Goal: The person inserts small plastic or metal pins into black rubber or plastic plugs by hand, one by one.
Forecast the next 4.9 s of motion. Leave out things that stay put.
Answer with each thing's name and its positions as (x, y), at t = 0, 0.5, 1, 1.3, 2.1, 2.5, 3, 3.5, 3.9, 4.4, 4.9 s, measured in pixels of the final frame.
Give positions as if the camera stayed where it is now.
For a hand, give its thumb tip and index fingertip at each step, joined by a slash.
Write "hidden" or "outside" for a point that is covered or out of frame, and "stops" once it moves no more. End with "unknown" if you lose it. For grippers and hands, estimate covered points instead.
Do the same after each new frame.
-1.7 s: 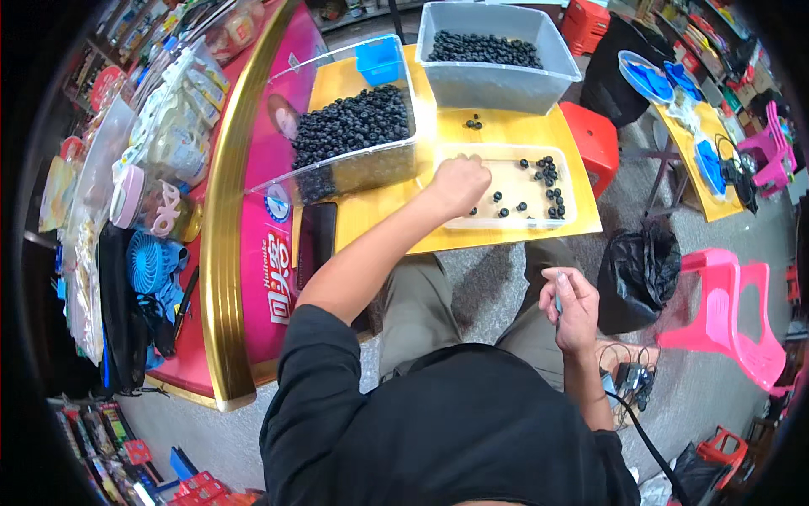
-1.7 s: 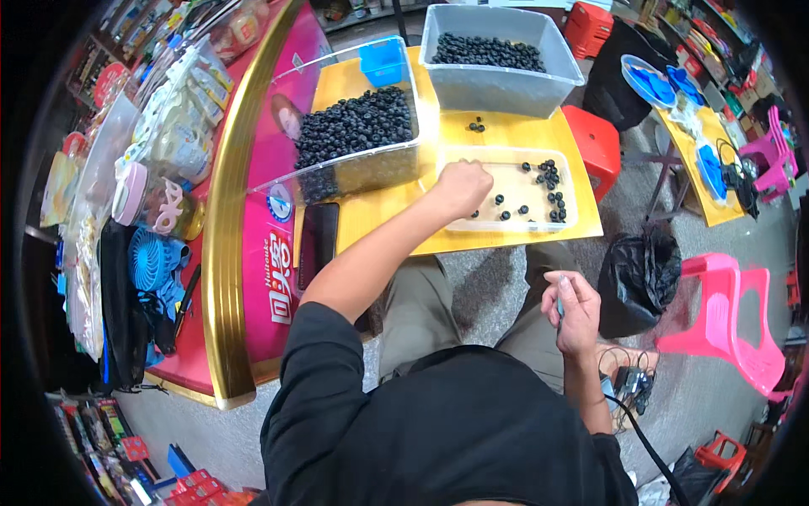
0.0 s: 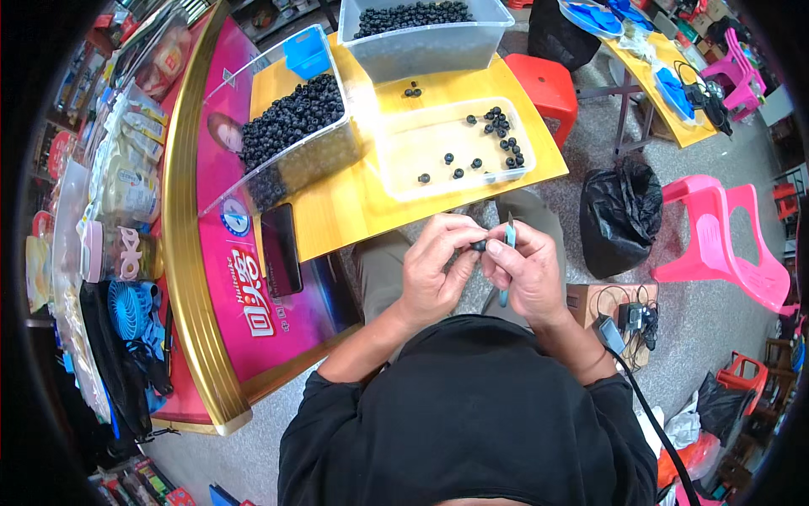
light blue craft knife: (508, 253) (510, 252) (530, 254) (542, 249) (529, 242) (514, 239) (514, 243) (516, 246) (517, 240) (493, 255) (493, 263)
small black plug: (425, 178) (425, 178) (425, 178) (430, 177) (454, 165) (472, 222) (475, 231) (479, 241) (480, 242) (479, 246) (482, 255)
left hand: (479, 251)/(481, 234) (476, 251)/(477, 236) (354, 126)/(358, 104) (422, 174)/(421, 166) (460, 179)/(455, 169) (476, 234)/(473, 217) (482, 243)/(484, 232) (481, 249)/(478, 236) (483, 253)/(480, 238) (482, 255)/(479, 240) (478, 262)/(480, 246)
right hand: (492, 242)/(487, 245) (490, 242)/(485, 245) (516, 230)/(509, 234) (530, 227)/(523, 231) (516, 216)/(511, 219) (494, 226)/(489, 228) (484, 237)/(488, 237) (490, 241)/(487, 238) (493, 244)/(487, 245) (496, 263)/(493, 237) (497, 270)/(495, 246)

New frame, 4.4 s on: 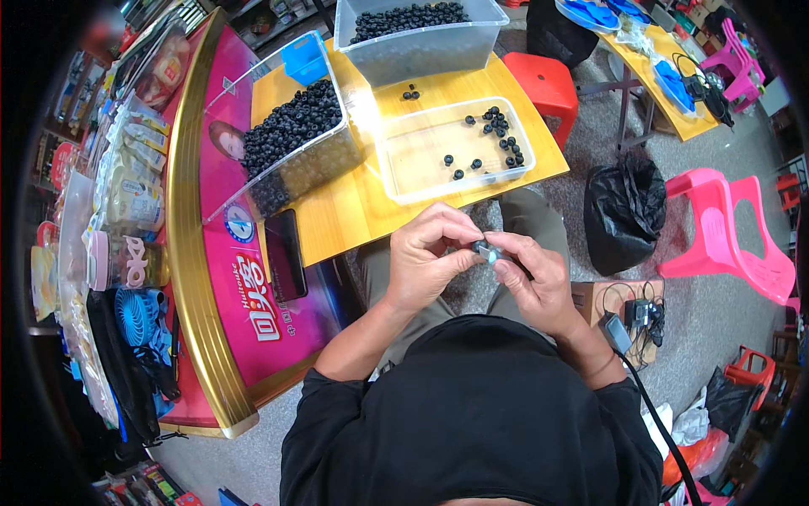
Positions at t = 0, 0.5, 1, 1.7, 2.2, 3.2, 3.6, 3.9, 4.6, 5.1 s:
light blue craft knife: (493, 256) (493, 263) (507, 251) (496, 260) (491, 271) (495, 273) (494, 276) (493, 279) (508, 269) (535, 237)
small black plug: (479, 247) (482, 256) (480, 256) (476, 257) (479, 260) (479, 268) (478, 271) (477, 267) (420, 244) hidden
left hand: (483, 255)/(479, 241) (479, 263)/(479, 247) (486, 267)/(483, 250) (480, 266)/(477, 249) (477, 268)/(476, 252) (481, 279)/(480, 260) (480, 281)/(479, 263) (478, 279)/(477, 260) (421, 248)/(409, 231) (366, 130)/(372, 113)
right hand: (496, 264)/(492, 238) (497, 271)/(495, 247) (489, 253)/(490, 256) (497, 266)/(488, 252) (493, 278)/(491, 252) (495, 282)/(494, 262) (493, 285)/(494, 263) (493, 286)/(494, 264) (509, 276)/(505, 258) (538, 238)/(528, 231)

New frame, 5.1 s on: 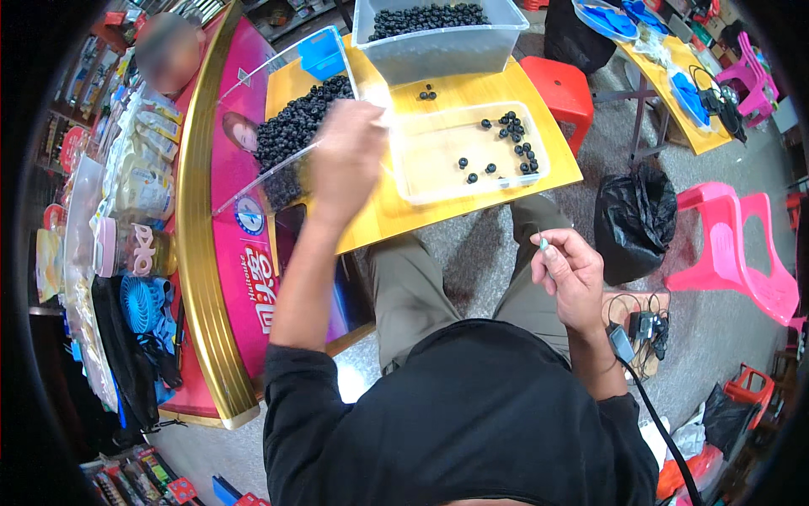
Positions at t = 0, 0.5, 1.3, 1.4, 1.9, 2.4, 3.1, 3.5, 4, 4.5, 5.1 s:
light blue craft knife: (544, 247) (559, 243) (515, 252) (516, 253) (493, 262) (492, 268) (547, 250) (560, 257) (543, 238) (517, 234) (506, 248)
small black plug: (463, 162) (468, 159) (477, 258) (477, 257) (474, 253) (478, 258) hidden hidden hidden hidden hidden
small black plug: (490, 168) (490, 168) (490, 168) (490, 168) (490, 168) (490, 168) (490, 168) (491, 175) (491, 183) (479, 234) (480, 243)
left hand: (378, 131)/(384, 114) (463, 167)/(456, 159) (476, 262)/(474, 250) (476, 265)/(472, 250) (475, 261)/(471, 249) (470, 264)/(470, 253) (367, 123)/(367, 106) (484, 170)/(482, 164) (491, 197)/(486, 182) (482, 244)/(480, 229) (480, 253)/(480, 239)
right hand: (546, 247)/(537, 240) (559, 237)/(549, 231) (488, 257)/(488, 254) (491, 257)/(489, 256) (496, 273)/(493, 249) (496, 277)/(492, 250) (548, 234)/(536, 226) (562, 234)/(549, 226) (544, 220)/(529, 214) (499, 239)/(500, 231) (501, 257)/(495, 244)

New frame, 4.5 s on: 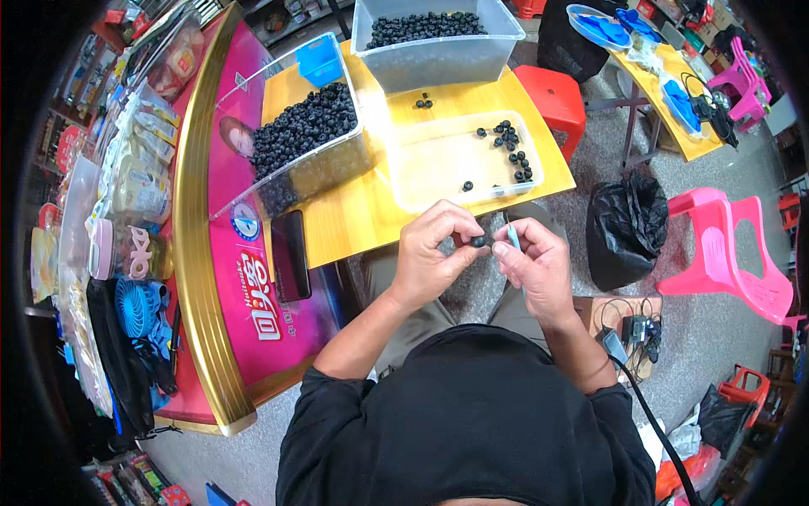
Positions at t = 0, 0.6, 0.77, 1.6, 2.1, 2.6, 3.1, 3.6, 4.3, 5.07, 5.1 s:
light blue craft knife: (514, 240) (504, 254) (491, 262) (496, 267) (489, 271) (498, 267) (495, 268) (507, 253) (490, 270) (501, 259) (501, 259)
small black plug: (478, 240) (479, 249) (479, 250) (478, 261) stops
left hand: (481, 250)/(479, 235) (478, 259)/(479, 245) (475, 259)/(479, 245) (478, 267)/(477, 255) (472, 267)/(478, 254) (482, 269)/(481, 254) (479, 268)/(479, 256) (478, 267)/(477, 258) (471, 264)/(475, 253) (475, 265)/(468, 260) (475, 264)/(468, 259)
right hand: (497, 245)/(498, 238) (500, 262)/(494, 250) (493, 273)/(494, 246) (497, 278)/(496, 253) (492, 282)/(493, 255) (497, 279)/(495, 256) (497, 277)/(494, 254) (485, 261)/(490, 260) (492, 279)/(492, 254) (500, 270)/(495, 249) (499, 269)/(494, 249)

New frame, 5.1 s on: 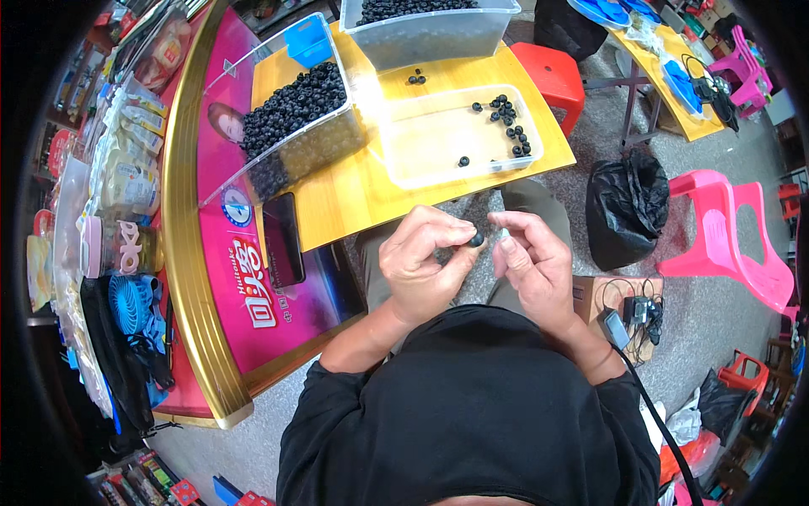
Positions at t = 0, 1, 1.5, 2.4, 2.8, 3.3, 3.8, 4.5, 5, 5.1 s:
light blue craft knife: (502, 235) (502, 245) (491, 249) (487, 251) (493, 245) (481, 251) (478, 256) (494, 247) (508, 251) (511, 250)
left hand: (474, 241)/(467, 235) (480, 245)/(478, 223) (473, 246)/(485, 217) (471, 242)/(476, 216) (470, 250)/(469, 227) (466, 245)/(467, 221) (462, 247)/(463, 227) (466, 252)/(467, 236) (472, 252)/(472, 235) (473, 251)/(474, 235)
right hand: (499, 245)/(494, 225) (502, 252)/(500, 226) (493, 259)/(491, 233) (488, 259)/(483, 247) (492, 255)/(487, 238) (481, 263)/(481, 241) (478, 267)/(477, 246) (478, 251)/(475, 247) (482, 254)/(481, 253) (484, 252)/(484, 252)

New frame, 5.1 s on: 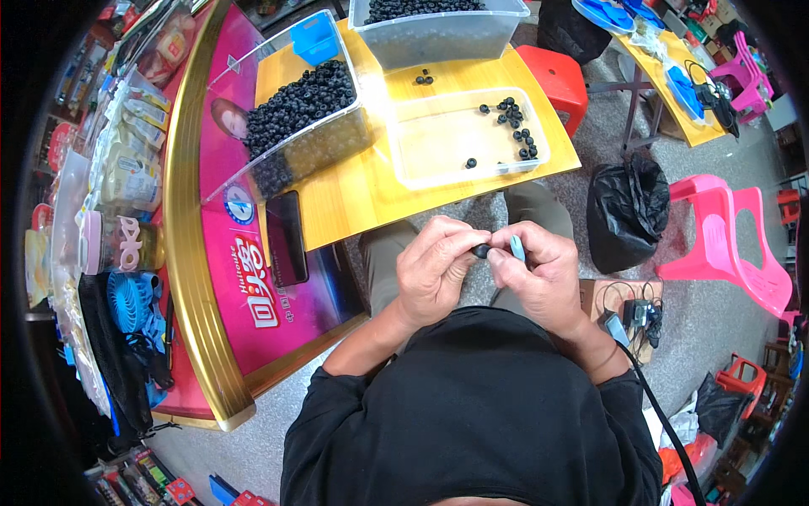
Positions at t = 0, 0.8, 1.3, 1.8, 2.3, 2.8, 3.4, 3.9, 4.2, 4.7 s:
light blue craft knife: (518, 252) (551, 253) (551, 256) (546, 238) (540, 216) (531, 222) (526, 226) (510, 248) (512, 254) (510, 262)
small black plug: (470, 163) (470, 163) (479, 166) (491, 170) (496, 216) (497, 223) (495, 227) (495, 235) (498, 240) (497, 248)
left hand: (481, 253)/(483, 236) (340, 114)/(340, 94) (467, 166)/(463, 159) (490, 179)/(490, 163) (483, 216)/(497, 202) (488, 223)/(496, 208) (482, 225)/(490, 215) (482, 236)/(488, 221) (484, 242)/(489, 228) (487, 249)/(490, 235)
right hand: (492, 254)/(491, 254) (539, 224)/(534, 226) (540, 229)/(536, 231) (530, 213)/(525, 214) (519, 216)/(519, 212) (508, 226)/(512, 221) (523, 232)/(519, 214) (513, 257)/(513, 231) (515, 263)/(515, 236) (514, 271)/(512, 241)

